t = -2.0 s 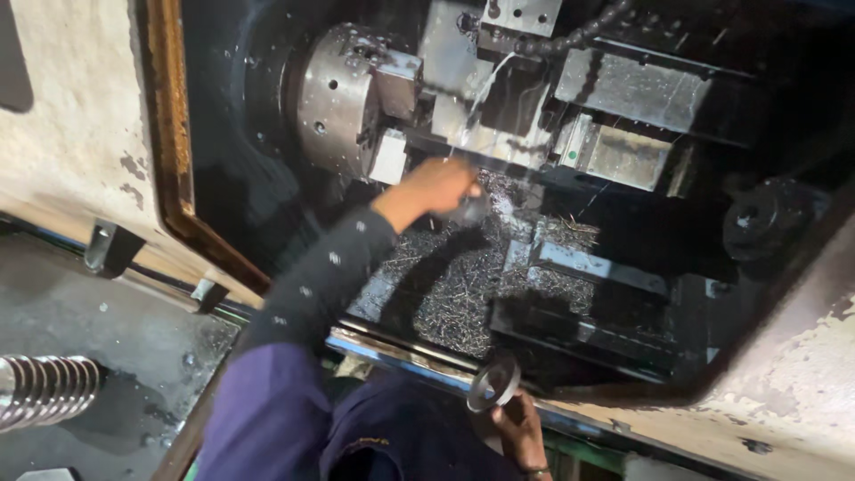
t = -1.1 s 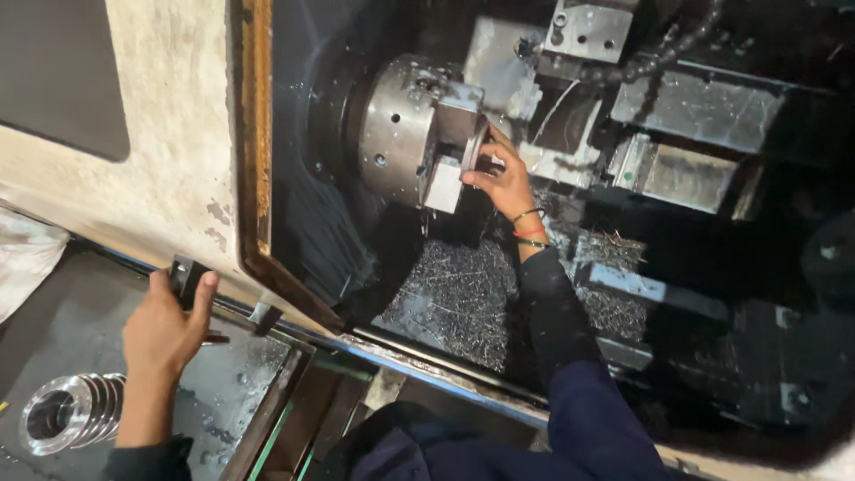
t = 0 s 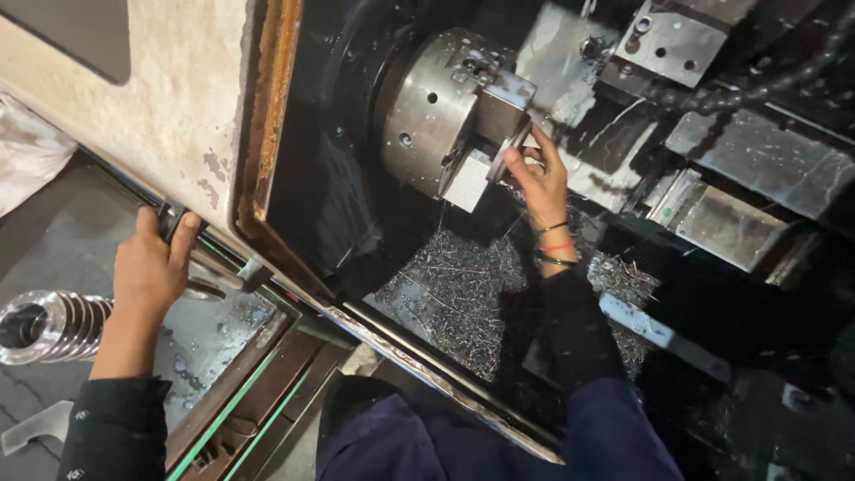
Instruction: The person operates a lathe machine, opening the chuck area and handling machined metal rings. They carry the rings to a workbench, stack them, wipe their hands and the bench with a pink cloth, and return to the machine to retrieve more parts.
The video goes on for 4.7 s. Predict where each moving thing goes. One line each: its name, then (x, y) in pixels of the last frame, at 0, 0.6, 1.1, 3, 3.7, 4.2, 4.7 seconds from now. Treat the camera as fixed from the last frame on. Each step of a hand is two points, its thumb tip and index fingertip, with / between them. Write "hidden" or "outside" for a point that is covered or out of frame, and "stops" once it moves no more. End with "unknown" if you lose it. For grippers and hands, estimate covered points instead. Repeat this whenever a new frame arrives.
shiny machined metal ring: (199, 289) (205, 286) (205, 284) outside outside (473, 447) (223, 376)
cream sliding lathe door with window and handle: (136, 107) (146, 108) (162, 106) (504, 204) (470, 189) (540, 196) (540, 196)
left hand: (195, 218)/(165, 231) (202, 218)/(169, 229) (205, 218)/(173, 226) (561, 424)/(546, 422) (558, 399)/(542, 384) (570, 427)/(542, 384) (242, 366)/(236, 361)
right hand: (507, 154)/(533, 119) (523, 149)/(534, 136) (527, 137)/(523, 136) outside outside unknown

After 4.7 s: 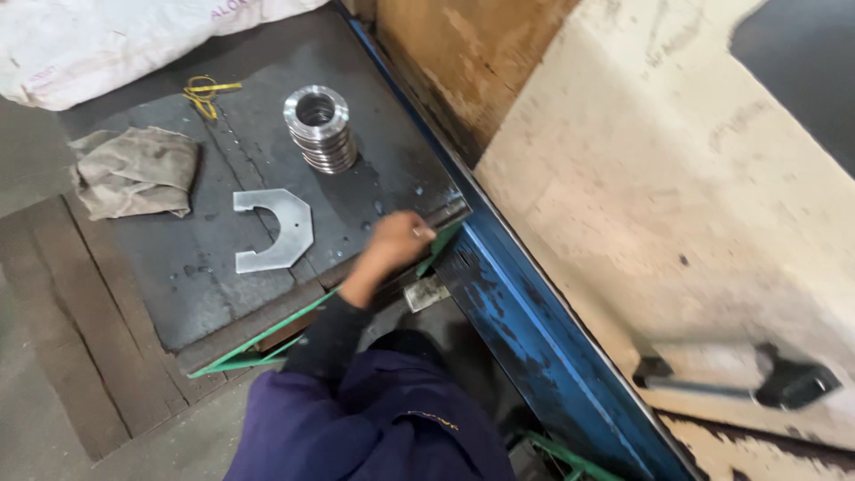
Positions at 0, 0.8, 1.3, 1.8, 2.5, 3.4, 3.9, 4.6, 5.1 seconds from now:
shiny machined metal ring: (419, 235) (312, 109) (310, 108) (311, 104) (309, 109) hidden hidden hidden hidden
left hand: (435, 234)/(424, 229) (340, 137)/(336, 108) (333, 136)/(330, 112) (337, 133)/(336, 102) (359, 160)/(351, 138) (476, 339)/(485, 329) (430, 358)/(442, 349) outside outside
right hand: (657, 454)/(659, 457) (570, 376)/(572, 375) (559, 372)/(560, 370) (523, 352)/(528, 346) (510, 353)/(516, 350) outside outside outside outside

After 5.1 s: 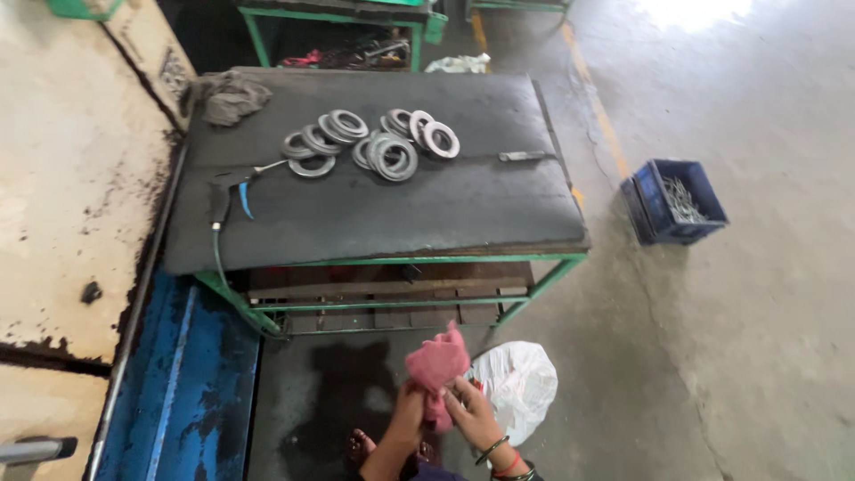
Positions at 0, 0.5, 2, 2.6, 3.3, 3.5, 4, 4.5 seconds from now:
pink cloth: (438, 367) (441, 402) (504, 460) (480, 450) (486, 451) (487, 455) (483, 455) (476, 446)
left hand: (433, 364)/(441, 362) (442, 422)/(432, 403) outside/(490, 477) (476, 480)/(463, 448) outside/(464, 446) outside/(468, 451) outside/(469, 445) (473, 480)/(459, 450)
right hand: (441, 394)/(444, 397) (438, 441)/(439, 431) (495, 480)/(502, 455) (476, 478)/(490, 439) (473, 472)/(481, 434) outside/(486, 438) outside/(464, 449) (466, 473)/(470, 433)

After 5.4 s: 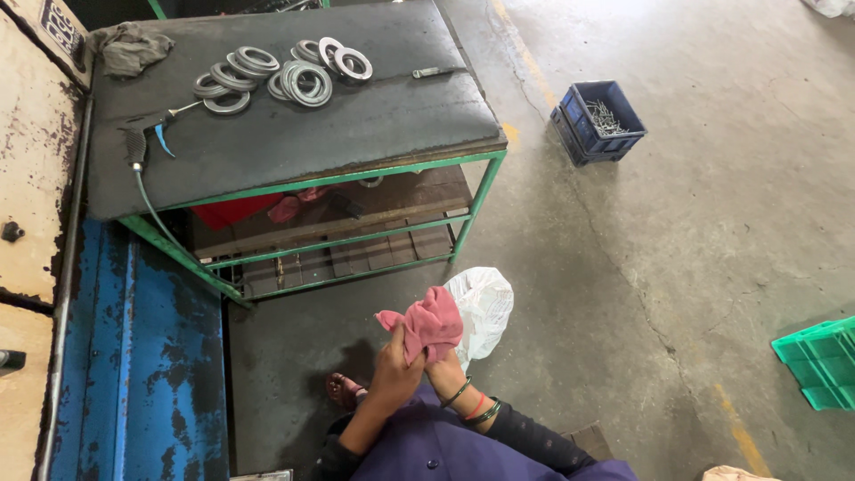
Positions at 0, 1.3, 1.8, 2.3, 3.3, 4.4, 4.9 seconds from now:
pink cloth: (430, 325) (421, 329) (413, 326) stops
left hand: (423, 349)/(409, 319) (414, 353)/(408, 318) (409, 346)/(400, 318) (415, 345)/(399, 313) (409, 343)/(399, 318) stops
right hand: (412, 345)/(418, 315) (402, 336)/(403, 312) (401, 345)/(396, 318) (406, 322)/(402, 307) (402, 340)/(399, 315) stops

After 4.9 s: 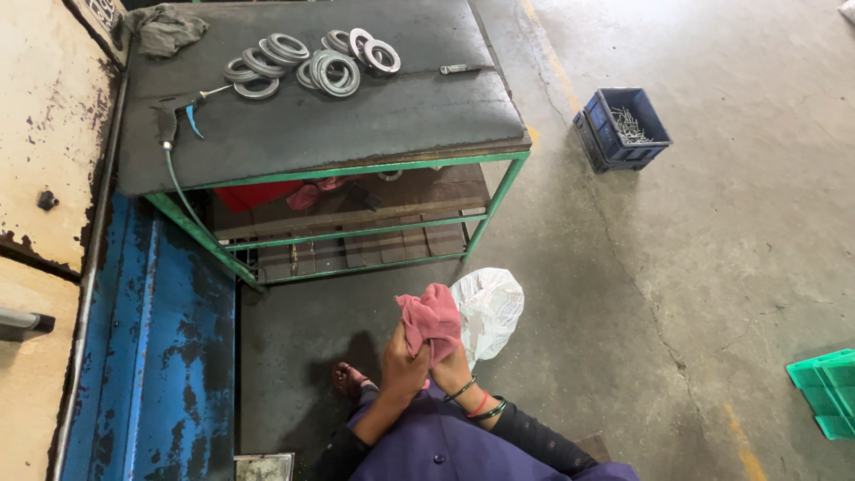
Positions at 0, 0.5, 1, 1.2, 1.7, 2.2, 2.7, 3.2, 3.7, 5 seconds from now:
left hand: (427, 341)/(414, 315) (426, 347)/(418, 316) (426, 348)/(413, 314) (426, 345)/(417, 320) (425, 338)/(405, 311) (428, 338)/(427, 341) (427, 338)/(426, 346) (430, 343)/(428, 345) (432, 345)/(430, 344) (426, 342)/(422, 347)
right hand: (416, 343)/(419, 313) (415, 337)/(420, 305) (414, 345)/(418, 314) (416, 346)/(419, 314) (420, 340)/(428, 313) (425, 333)/(447, 298) (424, 336)/(446, 297) (423, 340)/(448, 298) (427, 339)/(441, 305) (420, 341)/(441, 311)

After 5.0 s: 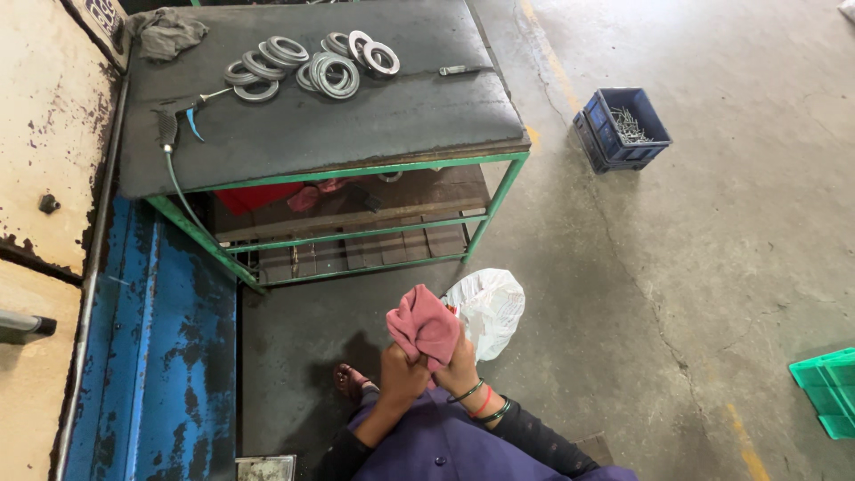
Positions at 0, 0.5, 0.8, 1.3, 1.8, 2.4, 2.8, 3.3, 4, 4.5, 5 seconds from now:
left hand: (427, 348)/(422, 353) (427, 344)/(423, 351) (426, 345)/(421, 346) (426, 345)/(426, 348) (427, 344)/(418, 349) (434, 337)/(428, 333) stops
right hand: (420, 347)/(442, 317) (422, 347)/(442, 313) (422, 344)/(442, 311) (422, 341)/(445, 305) (421, 342)/(438, 309) (424, 335)/(437, 311) (431, 332)/(448, 300) stops

